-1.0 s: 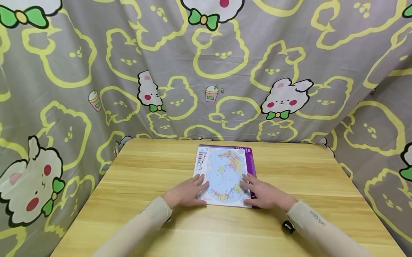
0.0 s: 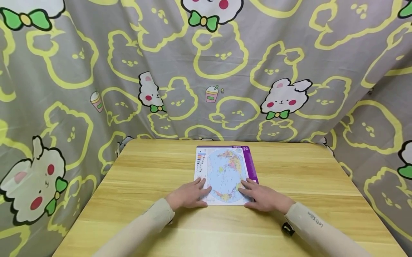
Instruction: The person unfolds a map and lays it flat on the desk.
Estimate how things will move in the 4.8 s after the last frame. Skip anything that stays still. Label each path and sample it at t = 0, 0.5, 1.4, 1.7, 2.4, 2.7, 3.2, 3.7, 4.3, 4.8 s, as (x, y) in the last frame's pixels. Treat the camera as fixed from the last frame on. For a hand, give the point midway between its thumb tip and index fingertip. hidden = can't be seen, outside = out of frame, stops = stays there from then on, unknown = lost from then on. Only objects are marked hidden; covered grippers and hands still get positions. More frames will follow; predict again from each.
folding world map with purple border: (225, 174) (223, 175) (220, 175) (218, 176) (216, 174) stops
left hand: (210, 198) (212, 202) (215, 209) (216, 210) (219, 211) unknown
right hand: (242, 199) (246, 197) (249, 194) (249, 191) (250, 185) (249, 182) (247, 181) (245, 179) (245, 178) (241, 186)

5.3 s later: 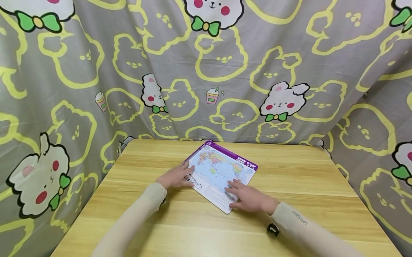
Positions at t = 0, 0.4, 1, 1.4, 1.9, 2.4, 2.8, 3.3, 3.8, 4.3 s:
left hand: (194, 177) (192, 177) (192, 178) (192, 179) (192, 180) (193, 182) (193, 184) (195, 188) (196, 190) (197, 192)
right hand: (228, 199) (221, 206) (220, 207) unknown

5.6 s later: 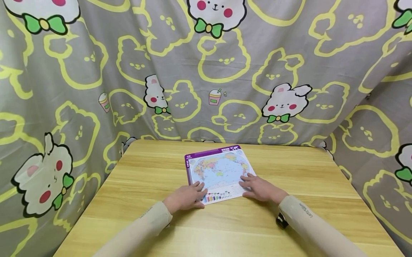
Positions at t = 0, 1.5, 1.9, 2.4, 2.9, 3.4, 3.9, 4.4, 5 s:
left hand: (207, 201) (214, 205) (217, 207) (219, 207) (216, 202) (200, 181) (194, 174) unknown
right hand: (242, 190) (245, 181) (246, 180) (246, 180) (246, 180) (238, 189) (222, 201) (213, 205) (215, 208)

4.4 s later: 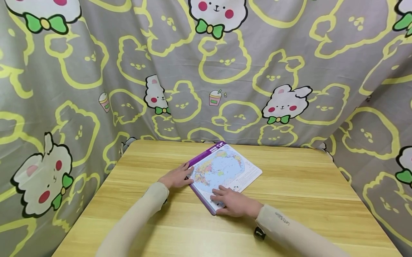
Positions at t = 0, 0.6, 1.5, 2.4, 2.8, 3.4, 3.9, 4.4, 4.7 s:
right hand: (213, 207) (215, 209) (221, 212) (226, 208) (228, 205) (230, 203) (230, 199) (230, 194) unknown

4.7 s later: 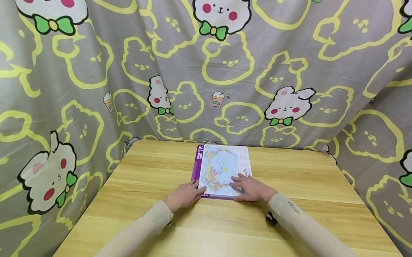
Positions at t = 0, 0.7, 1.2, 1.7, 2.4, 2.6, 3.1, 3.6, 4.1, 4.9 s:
folding world map with purple border: (222, 171) (223, 172) (222, 172) (222, 171) (223, 171) (223, 171) (222, 171) (223, 170) (225, 169) (230, 168)

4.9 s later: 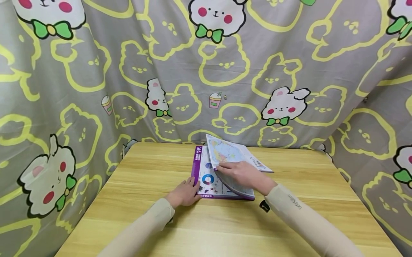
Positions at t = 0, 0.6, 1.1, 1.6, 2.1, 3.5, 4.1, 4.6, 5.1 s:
folding world map with purple border: (228, 168) (229, 166) (230, 164) (230, 164) (231, 162) (233, 161) (234, 161) (235, 164) (234, 166)
right hand: (223, 172) (234, 169) (242, 168) (246, 168) (254, 168) (266, 167) (271, 170) (273, 173) (274, 177)

